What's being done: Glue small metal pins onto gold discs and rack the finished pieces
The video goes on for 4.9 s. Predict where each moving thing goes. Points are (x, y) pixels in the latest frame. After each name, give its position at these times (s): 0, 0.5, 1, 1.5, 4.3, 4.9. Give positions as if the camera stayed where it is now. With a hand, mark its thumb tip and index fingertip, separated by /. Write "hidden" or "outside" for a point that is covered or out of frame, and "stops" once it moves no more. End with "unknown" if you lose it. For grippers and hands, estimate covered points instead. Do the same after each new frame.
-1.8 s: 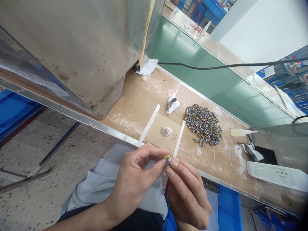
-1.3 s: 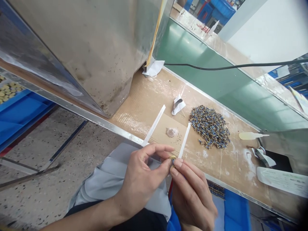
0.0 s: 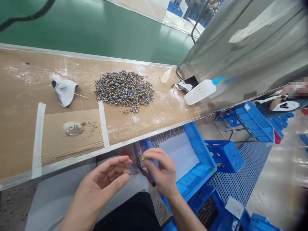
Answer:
gold disc with metal pin: (143, 158) (162, 147) (162, 146) hidden hidden hidden
small blue and gold metal pin: hidden hidden hidden hidden (67, 133) (48, 136)
left hand: (129, 171)/(126, 160) (127, 167)/(125, 162) (122, 167)/(122, 162) (117, 167)/(120, 164) unknown
right hand: (147, 157)/(145, 154) (163, 144)/(164, 146) (162, 143)/(163, 145) (152, 125)/(149, 124) (78, 131)/(69, 132) (59, 133)/(45, 136)

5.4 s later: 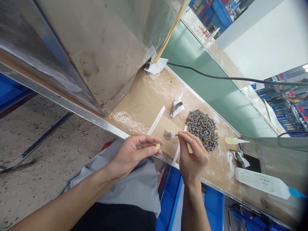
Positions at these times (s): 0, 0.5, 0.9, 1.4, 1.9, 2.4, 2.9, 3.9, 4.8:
small gold disc: (158, 146) (158, 147) (158, 146) (158, 146) (166, 153) (170, 158) (171, 159) (172, 159) (175, 164)
small blue and gold metal pin: (176, 135) (176, 134) (179, 134) (179, 132) (176, 155) (175, 159) (175, 159) (173, 162) (176, 169)
left hand: (160, 148)/(161, 142) (161, 149)/(161, 143) (162, 150)/(162, 143) (162, 147)/(162, 143) (169, 154)/(167, 149) (174, 158)/(174, 154) (176, 159)/(176, 155) (176, 161)/(177, 159) (170, 163)/(178, 155)
right hand: (183, 138)/(178, 134) (182, 137)/(178, 133) (184, 136)/(182, 133) (185, 134)/(182, 131) (182, 156)/(183, 156) (179, 160)/(180, 160) (180, 163)/(181, 163) (171, 174)/(172, 174) (182, 167)/(184, 162)

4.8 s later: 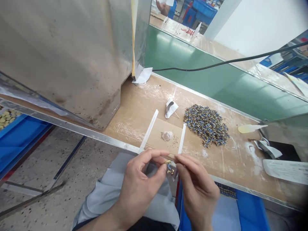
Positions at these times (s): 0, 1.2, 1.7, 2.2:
small gold disc: (169, 164) (222, 193) (207, 191) hidden
small blue and gold metal pin: (171, 169) (221, 195) (206, 192) hidden
left hand: (164, 164)/(170, 155) (211, 207)/(201, 190) (199, 198)/(192, 185) (193, 193)/(187, 184)
right hand: (179, 166)/(177, 160) (225, 198)/(220, 192) (207, 189)/(205, 190) (221, 195)/(214, 195)

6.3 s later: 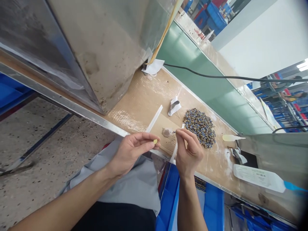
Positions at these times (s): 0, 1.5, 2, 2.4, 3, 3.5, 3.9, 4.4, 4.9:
small gold disc: (155, 141) (161, 146) (166, 150) (166, 151) (169, 154) (169, 155) (169, 155) (174, 163) (188, 173)
small blue and gold metal pin: (174, 132) (175, 147) (171, 150) (171, 151) (171, 157) (170, 158) (169, 158) (176, 168) (187, 177)
left hand: (157, 143)/(158, 139) (164, 147)/(164, 142) (170, 151)/(170, 146) (170, 152)/(170, 147) (173, 157)/(173, 152) (171, 158)/(170, 149) (169, 157)/(169, 147) (172, 162)/(175, 153) (188, 174)/(182, 160)
right hand: (180, 134)/(177, 131) (181, 149)/(179, 148) (176, 153)/(176, 152) (175, 154)/(175, 153) (171, 163)/(175, 163) (167, 166)/(172, 166) (168, 168)/(174, 167) (177, 163)/(179, 161) (190, 179)/(197, 178)

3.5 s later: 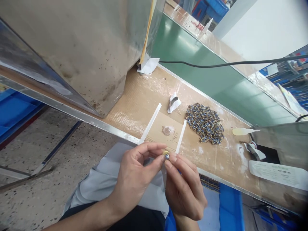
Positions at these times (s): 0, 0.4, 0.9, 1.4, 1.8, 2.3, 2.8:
small gold disc: (166, 153) (166, 153) (173, 161) (190, 171) (214, 187) (195, 184) (194, 183)
small blue and gold metal pin: (167, 157) (167, 156) (175, 166) (190, 176) (213, 188) (195, 184) (194, 184)
left hand: (168, 156)/(167, 147) (167, 155)/(166, 145) (171, 161)/(174, 151) (190, 172)/(184, 158) (191, 189)/(183, 172) (187, 184)/(179, 171) (185, 181)/(177, 170)
right hand: (166, 164)/(167, 164) (167, 166)/(170, 166) (177, 162)/(178, 159) (193, 178)/(198, 176) (214, 190)/(211, 185) (195, 182)/(194, 183) (195, 182)/(194, 183)

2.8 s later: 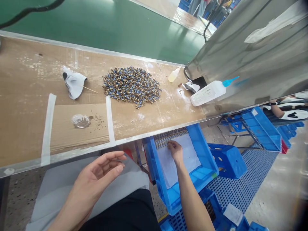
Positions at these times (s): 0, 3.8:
left hand: (124, 163)/(123, 155) outside
right hand: (168, 142)/(169, 142) (133, 121)/(131, 119)

